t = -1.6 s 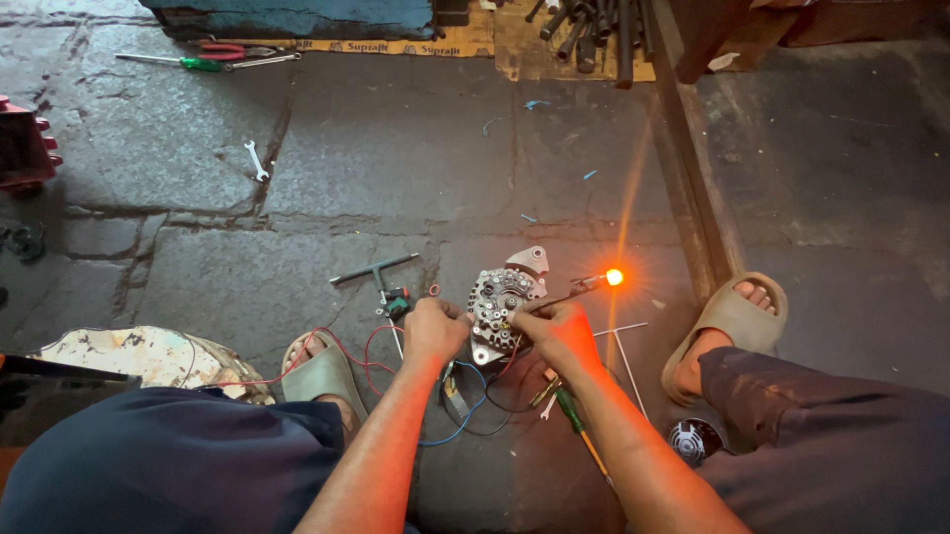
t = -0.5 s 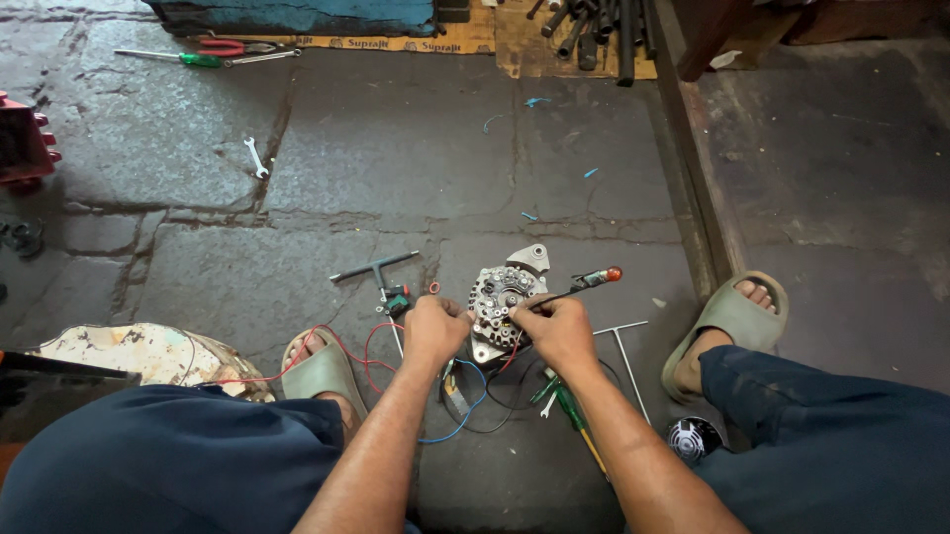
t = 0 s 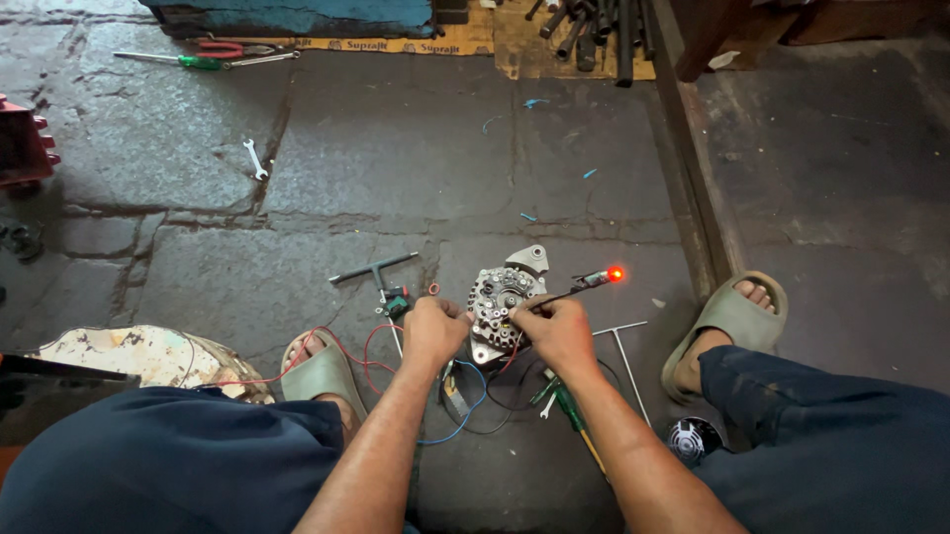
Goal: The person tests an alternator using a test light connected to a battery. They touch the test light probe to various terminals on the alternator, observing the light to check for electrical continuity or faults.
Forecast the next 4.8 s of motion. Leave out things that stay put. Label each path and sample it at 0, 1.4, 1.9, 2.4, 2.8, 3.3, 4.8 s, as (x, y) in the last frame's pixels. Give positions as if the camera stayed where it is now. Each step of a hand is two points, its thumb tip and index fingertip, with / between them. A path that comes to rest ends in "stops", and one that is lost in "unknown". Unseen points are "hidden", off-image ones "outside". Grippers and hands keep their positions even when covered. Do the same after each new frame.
silver alternator: (502, 304) (502, 304) (512, 316) (519, 321) (514, 316) (517, 316) (525, 302)
test light with amber bulb: (598, 277) (681, 302) (634, 256) (606, 227) (591, 225) (586, 227) (686, 225)
red test lead wire: (364, 357) (360, 358) (365, 363) (372, 366) (375, 362) (376, 351) (371, 338)
left hand: (471, 314)/(458, 316) (427, 322)/(432, 327) (452, 326)/(451, 326) (464, 363)/(466, 366) (475, 356)/(474, 364) (478, 339)/(478, 351) (472, 285)/(474, 293)
right hand: (514, 311)/(516, 313) (617, 289)/(595, 294) (582, 287)/(563, 293) (572, 272)/(558, 284) (561, 265)/(546, 279) (556, 261)/(550, 278) (582, 251)/(574, 257)

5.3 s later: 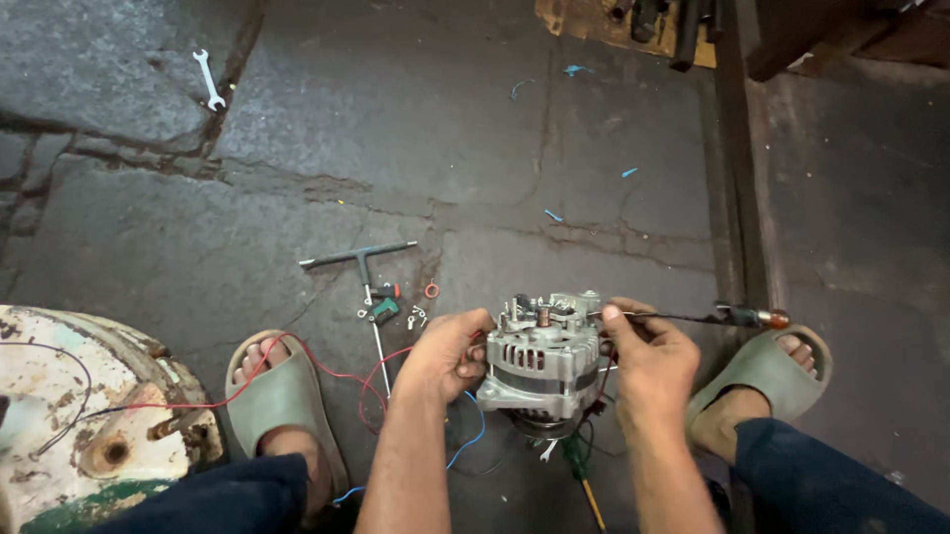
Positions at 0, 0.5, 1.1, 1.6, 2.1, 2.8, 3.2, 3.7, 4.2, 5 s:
test light with amber bulb: (751, 316) (733, 306) (726, 307) (717, 313) (724, 321) (714, 312) (715, 311) (715, 317) (710, 319) (715, 296)
left hand: (489, 325)/(480, 330) (488, 325)/(483, 330) (466, 313)/(469, 319) (503, 308)/(500, 303) stops
right hand: (611, 310)/(612, 303) (598, 308)/(600, 305) (596, 306)/(599, 299) (593, 309)/(592, 304) (598, 311)/(597, 306) (592, 313)/(591, 308) stops

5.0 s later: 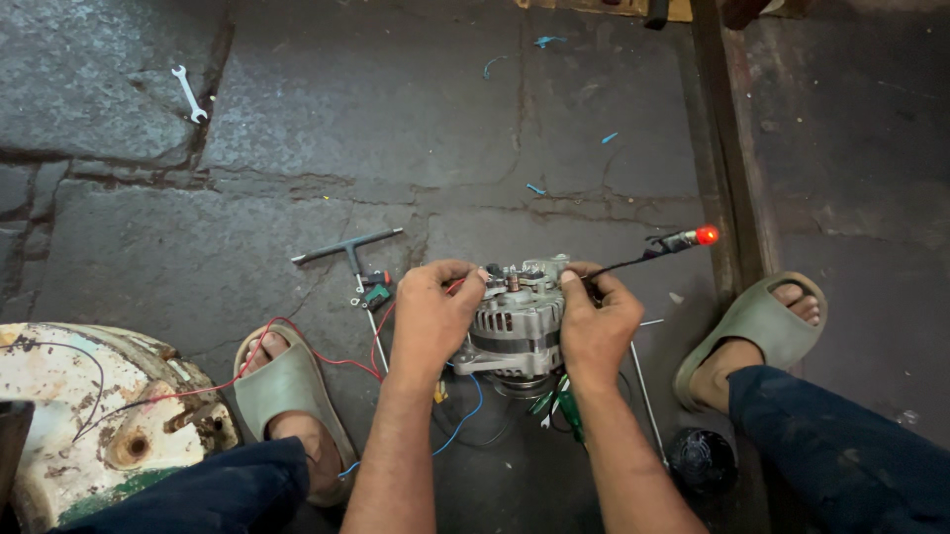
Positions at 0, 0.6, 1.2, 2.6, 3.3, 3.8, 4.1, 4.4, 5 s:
test light with amber bulb: (684, 240) (678, 248) (675, 246) (674, 256) (676, 267) (655, 253) (659, 251) (661, 252) (667, 258)
right hand: (569, 275)/(567, 271) (568, 274)/(568, 268) (568, 275)/(567, 269) (557, 271)/(556, 264) (559, 272)/(560, 265) (551, 272)/(550, 262) (559, 269)/(558, 259) stops

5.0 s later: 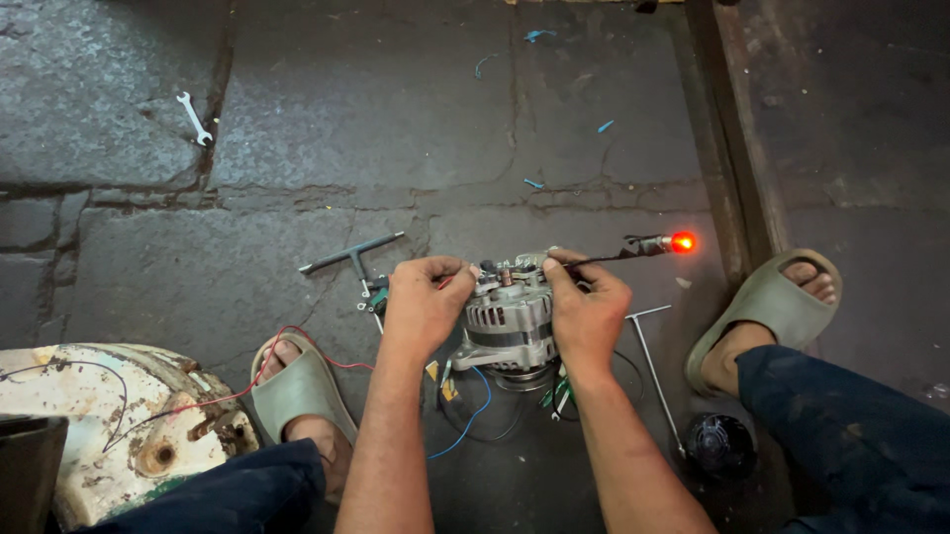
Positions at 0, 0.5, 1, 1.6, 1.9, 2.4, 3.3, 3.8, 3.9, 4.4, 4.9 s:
test light with amber bulb: (659, 243) (664, 247) (663, 245) (682, 286) (672, 274) (686, 259) (682, 244) (674, 241) (673, 241) (674, 254) (675, 239)
right hand: (552, 262)/(552, 253) (556, 262)/(555, 255) (557, 263)/(556, 256) (573, 260)/(577, 254) (571, 260)/(576, 252) (570, 258)/(573, 264) (567, 263)/(569, 268) (560, 264)/(561, 269) (560, 263)/(562, 269) (559, 261)/(561, 268) (558, 261)/(562, 281)

